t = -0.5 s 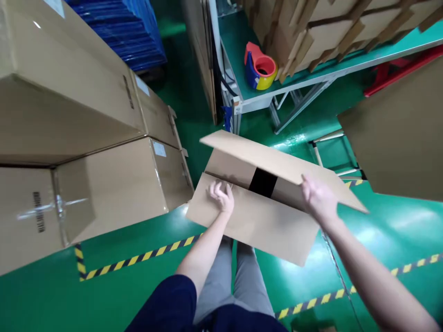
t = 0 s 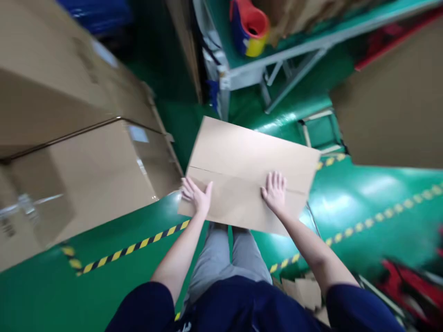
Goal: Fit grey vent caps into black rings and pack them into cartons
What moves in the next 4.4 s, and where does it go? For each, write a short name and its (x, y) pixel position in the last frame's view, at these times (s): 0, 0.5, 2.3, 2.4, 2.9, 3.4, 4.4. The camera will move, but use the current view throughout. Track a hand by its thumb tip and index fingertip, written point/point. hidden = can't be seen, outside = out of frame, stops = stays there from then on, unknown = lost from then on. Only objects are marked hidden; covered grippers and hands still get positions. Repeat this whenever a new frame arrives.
brown cardboard carton: (248, 179) (241, 167) (236, 172) (237, 173) (237, 173) (237, 173) (247, 170)
red and blue tape dispenser: (250, 28) (250, 28) (205, 170) (205, 170) (203, 169) (222, 175) (217, 175)
left hand: (211, 182)/(188, 178) (241, 164)/(230, 151) (232, 181)/(232, 178) (209, 182)/(214, 178) (188, 158)/(190, 160) (176, 149)/(173, 153) (195, 151)/(192, 151)
right hand: (263, 187)/(269, 175) (253, 192)/(254, 178) (203, 174)/(218, 171) (203, 174)/(218, 171) (198, 173)/(213, 170) (220, 178)/(235, 178) (217, 178)/(228, 179)

